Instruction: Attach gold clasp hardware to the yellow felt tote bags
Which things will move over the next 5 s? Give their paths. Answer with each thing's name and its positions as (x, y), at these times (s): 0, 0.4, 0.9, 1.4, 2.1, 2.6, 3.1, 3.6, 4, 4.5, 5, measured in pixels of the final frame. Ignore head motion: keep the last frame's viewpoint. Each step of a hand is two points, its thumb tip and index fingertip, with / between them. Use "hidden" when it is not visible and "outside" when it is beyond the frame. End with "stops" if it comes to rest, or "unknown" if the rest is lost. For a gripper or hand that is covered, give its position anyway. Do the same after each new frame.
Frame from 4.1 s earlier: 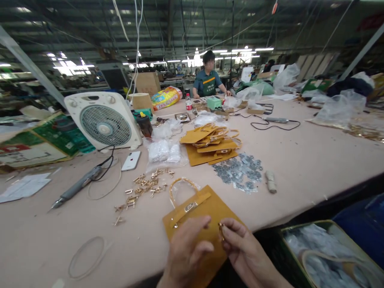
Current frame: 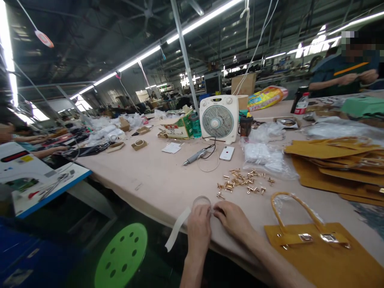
gold twist-lock clasp: hidden hidden hidden hidden (259, 206) (314, 230) (316, 233) (321, 235) (321, 235) (333, 242) (335, 244)
left hand: (209, 213)/(213, 208) (214, 211)/(218, 210) (214, 208)/(218, 210) (211, 192)/(209, 183) (257, 204)/(254, 196) (318, 233)/(307, 223) (314, 235)/(307, 226) (320, 238)/(315, 229) (321, 239)/(316, 230) (330, 245)/(327, 235) (343, 250)/(329, 240)
right hand: (217, 212)/(214, 213) (220, 213)/(217, 213) (217, 223)/(214, 226) (321, 203)/(315, 204) (323, 221)/(313, 219) (353, 238)/(330, 227) (351, 240)/(341, 235) (348, 242)/(331, 230) (348, 242)/(328, 230) (352, 245)/(334, 232) (350, 255)/(341, 244)

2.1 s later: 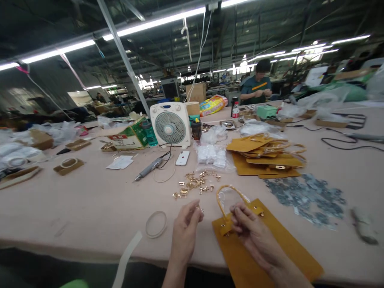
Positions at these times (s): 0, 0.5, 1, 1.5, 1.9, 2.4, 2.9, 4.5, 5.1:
gold twist-lock clasp: (200, 210) (233, 219) (236, 220) (238, 222) (238, 222) (244, 225) (244, 227) (263, 235) (276, 254)
left hand: (198, 209)/(197, 200) (235, 221)/(231, 213) (234, 223)/(232, 216) (237, 225)/(235, 218) (238, 225)/(236, 218) (242, 229)/(241, 220) (247, 230)/(244, 223) (262, 242)/(264, 230) (279, 262)/(284, 247)
right hand: (238, 209)/(235, 208) (250, 218)/(242, 213) (251, 219)/(249, 216) (250, 222)/(243, 214) (250, 222)/(242, 215) (252, 223)/(245, 215) (251, 233)/(246, 225) unknown

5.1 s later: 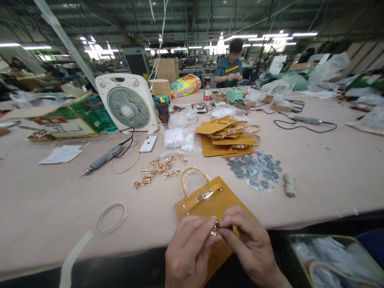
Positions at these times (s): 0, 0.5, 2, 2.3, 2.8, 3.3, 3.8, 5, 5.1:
gold twist-lock clasp: (215, 229) (221, 236) (221, 250) (210, 212) (204, 192) (209, 188) stops
left hand: (215, 237)/(220, 223) (222, 248)/(224, 227) (215, 258)/(216, 232) (192, 216)/(180, 200) (185, 199)/(177, 190) (185, 194)/(193, 190) (187, 193)/(200, 191) (188, 192)/(198, 188) (188, 192)/(198, 188)
right hand: (222, 229)/(221, 232) (229, 237)/(226, 234) (228, 254)/(217, 244) (212, 217)/(207, 210) (207, 193)/(202, 189) (212, 191)/(209, 187) (211, 191)/(208, 187) (214, 192)/(204, 189) (212, 193)/(203, 189)

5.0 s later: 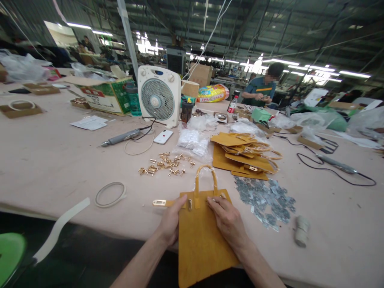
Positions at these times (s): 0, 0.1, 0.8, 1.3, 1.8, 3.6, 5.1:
yellow felt tote bag panel: (205, 234) (206, 235) (213, 235) (221, 234) (286, 277) (209, 228) (211, 238)
square metal backing plate: hidden hidden hidden hidden hidden (275, 219) (210, 204)
left hand: (190, 196)/(201, 196) (190, 197)/(201, 196) (190, 196)/(199, 194) (180, 210)/(205, 201) (199, 207)/(193, 187) (192, 197)/(186, 185) (218, 217)/(214, 198)
right hand: (216, 207)/(206, 199) (213, 207)/(205, 199) (214, 217)/(203, 199) (186, 235)/(209, 192) (331, 258)/(290, 226) (280, 223)/(276, 218) (213, 203)/(212, 206)

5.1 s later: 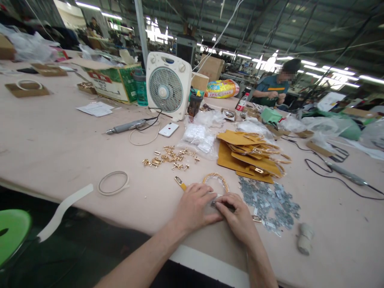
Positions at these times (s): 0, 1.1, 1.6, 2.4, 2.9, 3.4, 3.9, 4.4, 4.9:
narrow metal backing plate: hidden hidden hidden hidden (273, 223) (256, 207) (242, 207) (239, 211) (244, 211)
left hand: (222, 217)/(219, 198) (222, 216)/(218, 197) (219, 213)/(220, 194) (222, 210)/(221, 193) (229, 219)/(236, 205) (245, 220)/(239, 211) (245, 217)/(239, 211) (245, 223)/(238, 207) (245, 219)/(242, 208)
right hand: (218, 202)/(216, 205) (220, 203)/(215, 204) (220, 201)/(216, 197) (284, 226)/(278, 223) (278, 223)/(275, 222) (259, 209)/(256, 204) (247, 210)/(244, 205) (243, 211)/(239, 208) (259, 213)/(256, 206)

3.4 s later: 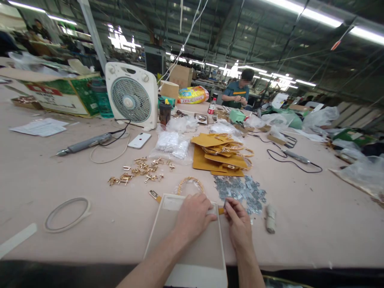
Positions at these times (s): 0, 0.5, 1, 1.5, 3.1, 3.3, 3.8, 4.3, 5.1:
narrow metal backing plate: (226, 203) (215, 206) (212, 211) (215, 210) (210, 213) stops
narrow metal backing plate: hidden hidden hidden hidden (226, 185) (187, 188) (174, 191) (169, 198) (160, 208)
left hand: (217, 219)/(212, 211) (217, 216)/(212, 211) (218, 221)/(211, 207) (217, 218)/(214, 208) (170, 224)/(170, 203) (169, 222)/(169, 206) (166, 216)/(165, 208) (166, 212)/(165, 210) (168, 226)/(163, 208)
right hand: (227, 205)/(226, 200) (218, 208)/(216, 204) (214, 210)/(212, 208) (227, 208)/(225, 203) (225, 187)/(227, 182) (188, 190)/(189, 185) (174, 194)/(175, 190) (171, 198)/(171, 196) (163, 204)/(163, 207)

